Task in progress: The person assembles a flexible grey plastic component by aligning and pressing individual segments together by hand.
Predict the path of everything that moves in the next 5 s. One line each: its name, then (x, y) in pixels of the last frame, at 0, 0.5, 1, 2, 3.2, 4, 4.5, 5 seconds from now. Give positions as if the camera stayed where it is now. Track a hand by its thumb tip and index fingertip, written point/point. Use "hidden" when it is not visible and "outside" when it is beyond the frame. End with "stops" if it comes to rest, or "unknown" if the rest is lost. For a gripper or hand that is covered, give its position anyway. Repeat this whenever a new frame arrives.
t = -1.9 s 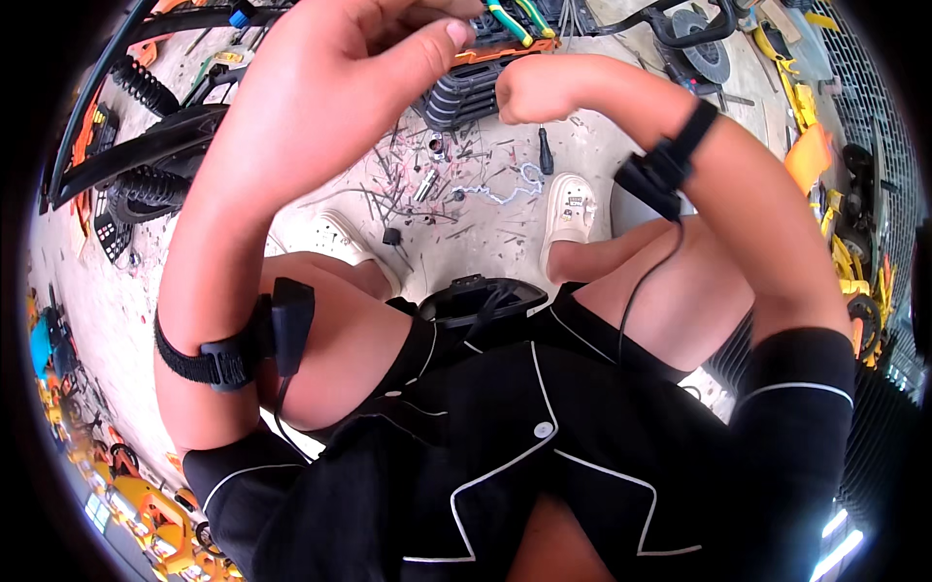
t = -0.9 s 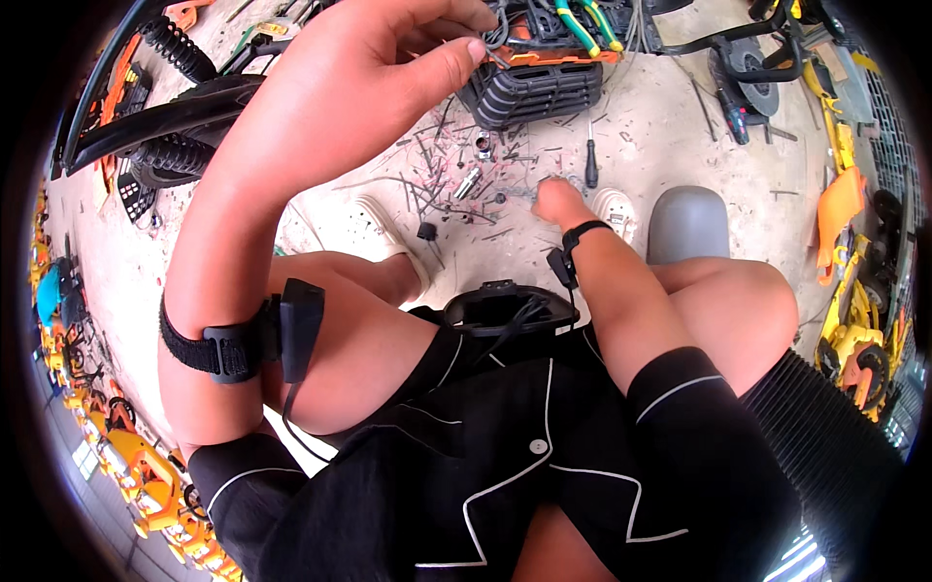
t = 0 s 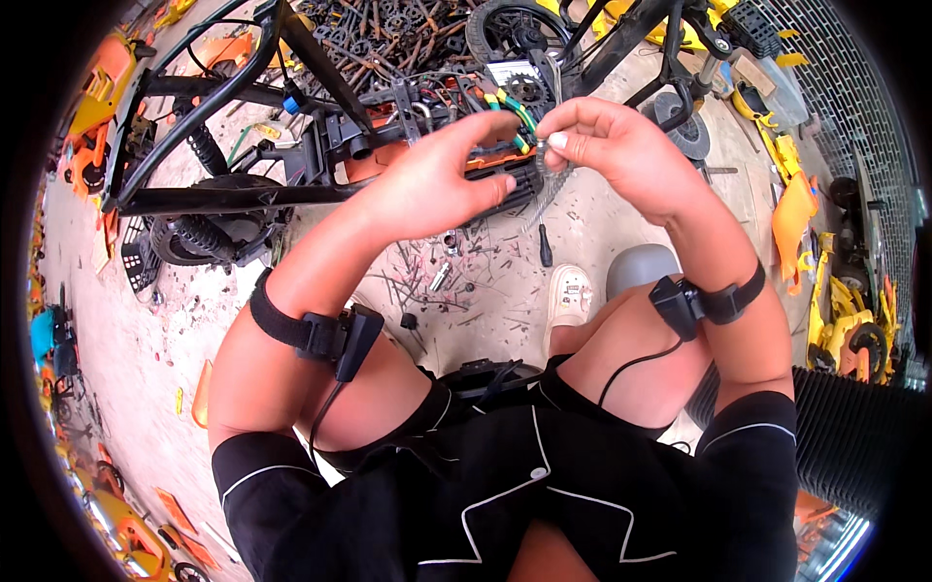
silver-grey roller chain: (543, 163) (647, 59) (665, 114) (638, 117) (585, 121) (602, 125) (590, 109) (597, 110)
left hand: (511, 183)/(515, 121) (517, 173)/(522, 172) (522, 145)/(514, 127) (508, 189)/(502, 171) (502, 174)/(501, 154) (500, 188)/(503, 163) (504, 175)/(499, 153) (492, 183)/(488, 158)
right hand: (551, 141)/(537, 136) (587, 121)/(564, 105) (563, 159)/(546, 156) (560, 159)/(550, 148) (522, 173)/(514, 159) (534, 181)/(533, 162) (516, 175)/(517, 157) (532, 164)/(522, 131)

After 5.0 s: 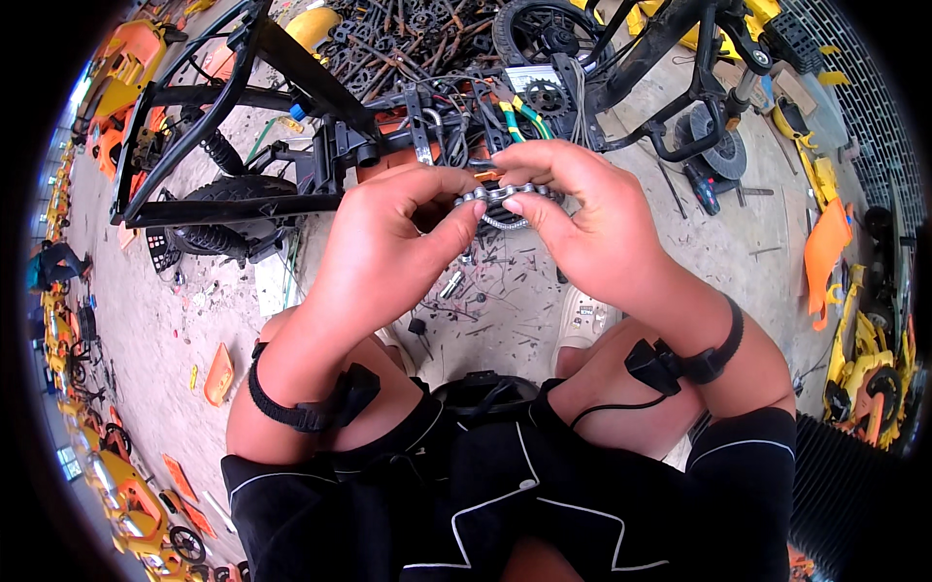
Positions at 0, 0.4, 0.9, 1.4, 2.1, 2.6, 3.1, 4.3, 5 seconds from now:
silver-grey roller chain: (504, 191) (492, 188) (485, 193) (504, 231) (494, 189) (487, 189) (495, 191) (484, 195) (493, 170)
left hand: (471, 218)/(470, 188) (480, 212)/(475, 192) (478, 214)/(473, 187) (491, 213)/(494, 184) (480, 214)/(474, 184) (472, 212)/(466, 185) (482, 220)/(475, 190) (470, 221)/(460, 194) (472, 207)/(467, 173)
right hand: (516, 200)/(503, 162) (509, 193)/(511, 162) (506, 190)/(498, 175) (504, 189)/(485, 168) (504, 198)/(497, 182) (511, 213)/(494, 181) (504, 200)/(500, 156) (506, 197)/(498, 174) (521, 172)/(522, 141)

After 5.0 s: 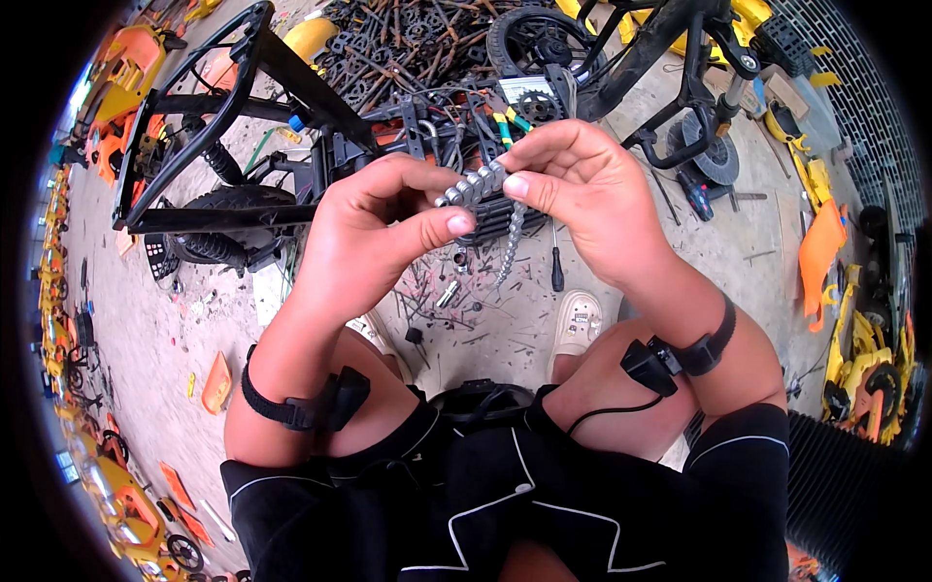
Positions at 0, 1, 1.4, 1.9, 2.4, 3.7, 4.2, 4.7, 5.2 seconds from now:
silver-grey roller chain: (486, 179) (451, 229) (456, 210) (407, 202) (443, 187) (445, 202) (459, 217) (470, 211) (471, 198)
left hand: (467, 215)/(462, 183) (506, 250)/(496, 154) (490, 218)/(512, 169) (451, 185)/(497, 158) (460, 200)/(483, 156) (466, 218)/(480, 208) (472, 238)/(489, 237) (480, 231)/(502, 237) (474, 211)/(500, 238)
right hand: (513, 181)/(514, 152) (486, 222)/(482, 198) (485, 209)/(506, 134) (468, 212)/(458, 171) (480, 176)/(476, 168) (489, 212)/(475, 175) (496, 212)/(467, 174) (503, 188)/(494, 155) (511, 193)/(505, 152)

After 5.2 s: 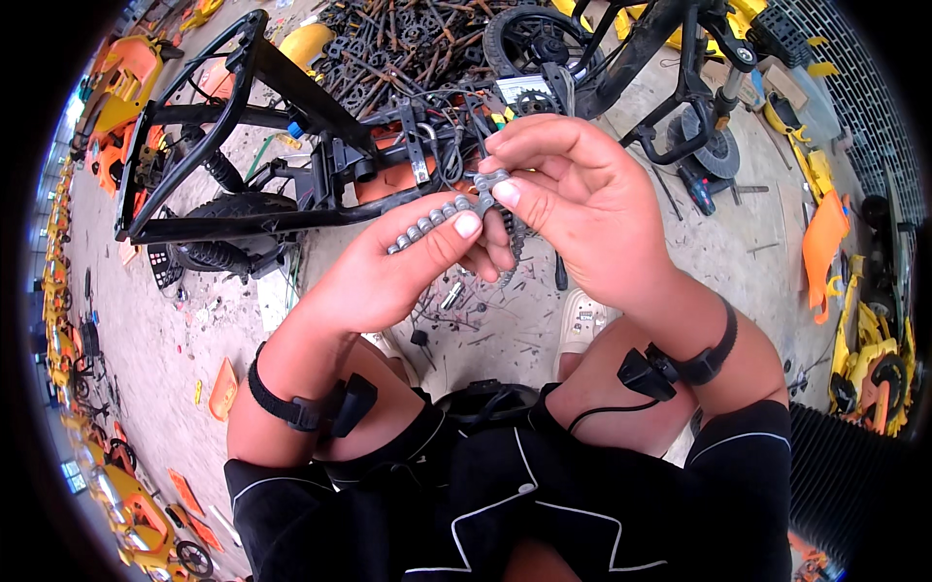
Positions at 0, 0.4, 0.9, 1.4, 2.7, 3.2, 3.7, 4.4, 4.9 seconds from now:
silver-grey roller chain: (469, 201) (465, 186) (459, 211) (458, 219) (444, 199) (459, 179) (449, 189) (441, 184) (461, 209)
left hand: (473, 214)/(500, 240) (456, 198)/(497, 211) (470, 228)/(492, 222) (473, 236)/(487, 218) (451, 218)/(464, 192) (447, 200)/(464, 177) (443, 204)/(466, 183) (441, 205)/(465, 183) (457, 227)/(477, 216)
right hand: (509, 194)/(501, 154) (520, 191)/(511, 159) (497, 217)/(480, 177) (499, 216)/(461, 168) (489, 187)/(481, 172) (486, 185)/(482, 173) (479, 207)/(483, 181) (529, 189)/(480, 174) (502, 166)/(488, 153)

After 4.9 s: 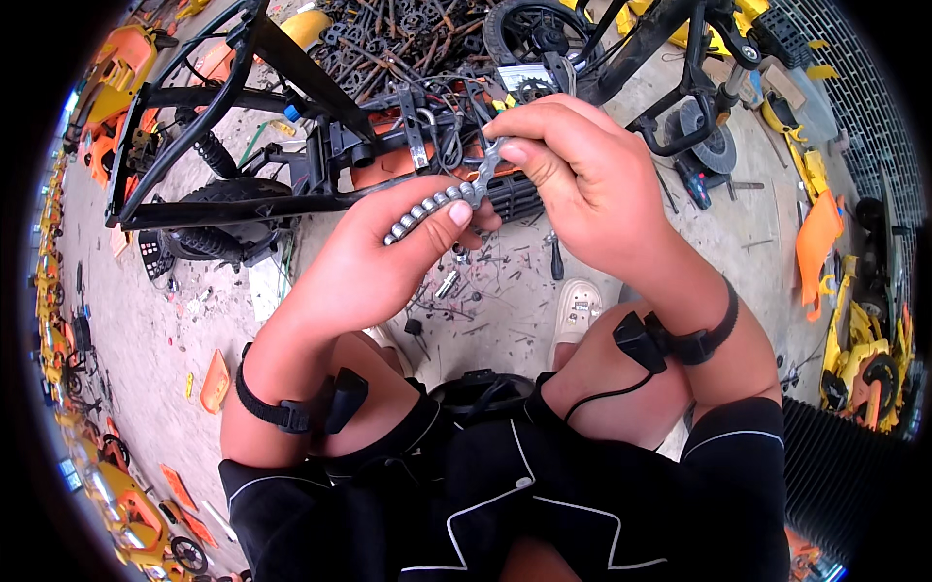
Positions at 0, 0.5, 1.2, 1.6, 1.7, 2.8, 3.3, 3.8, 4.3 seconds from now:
silver-grey roller chain: (469, 191) (468, 181) (457, 173) (456, 162) (452, 160) (448, 147) (452, 175) (459, 164) (446, 145)
left hand: (464, 209)/(484, 199) (462, 196)/(486, 197) (450, 184)/(480, 176) (440, 170)/(474, 158) (437, 169)/(470, 155) (420, 157)/(457, 143) (436, 183)/(460, 170) (464, 188)/(475, 156) (438, 165)/(456, 138)
right hand: (513, 147)/(499, 133) (518, 150)/(494, 139) (494, 162)/(489, 154) (493, 168)/(484, 155) (496, 168)/(483, 153) (495, 165)/(489, 109) (506, 166)/(478, 98) (499, 157)/(495, 132) (495, 162)/(476, 123)

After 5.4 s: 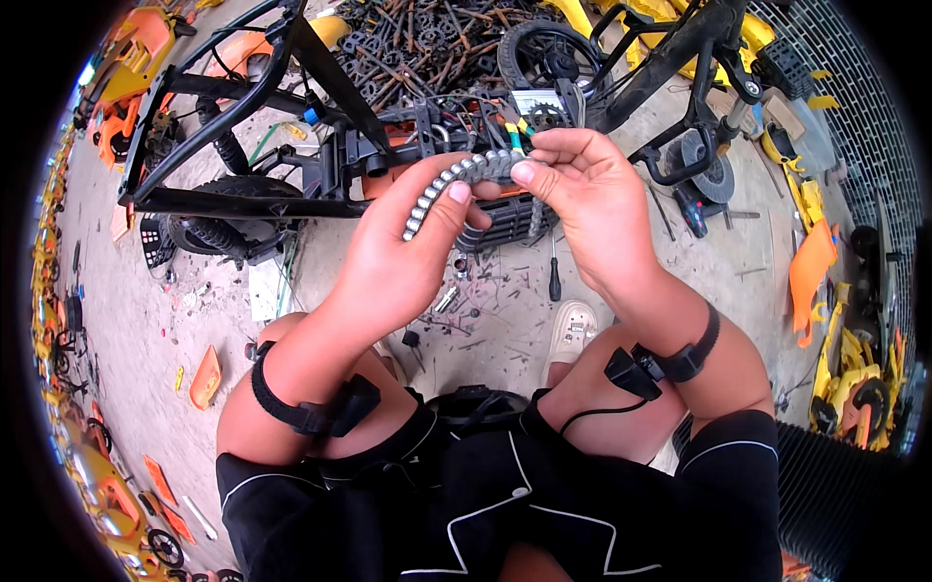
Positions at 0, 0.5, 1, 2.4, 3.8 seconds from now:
silver-grey roller chain: (475, 167) (469, 161) (459, 171) (455, 179) (449, 183)
left hand: (466, 189)/(480, 162) (450, 175)/(470, 156) (452, 186)/(471, 162) (477, 204)/(478, 138) (509, 239)/(491, 137)
right hand: (517, 172)/(529, 141) (511, 181)/(515, 140) (509, 179)/(501, 146) (504, 178)/(503, 147) (489, 178)/(497, 132)

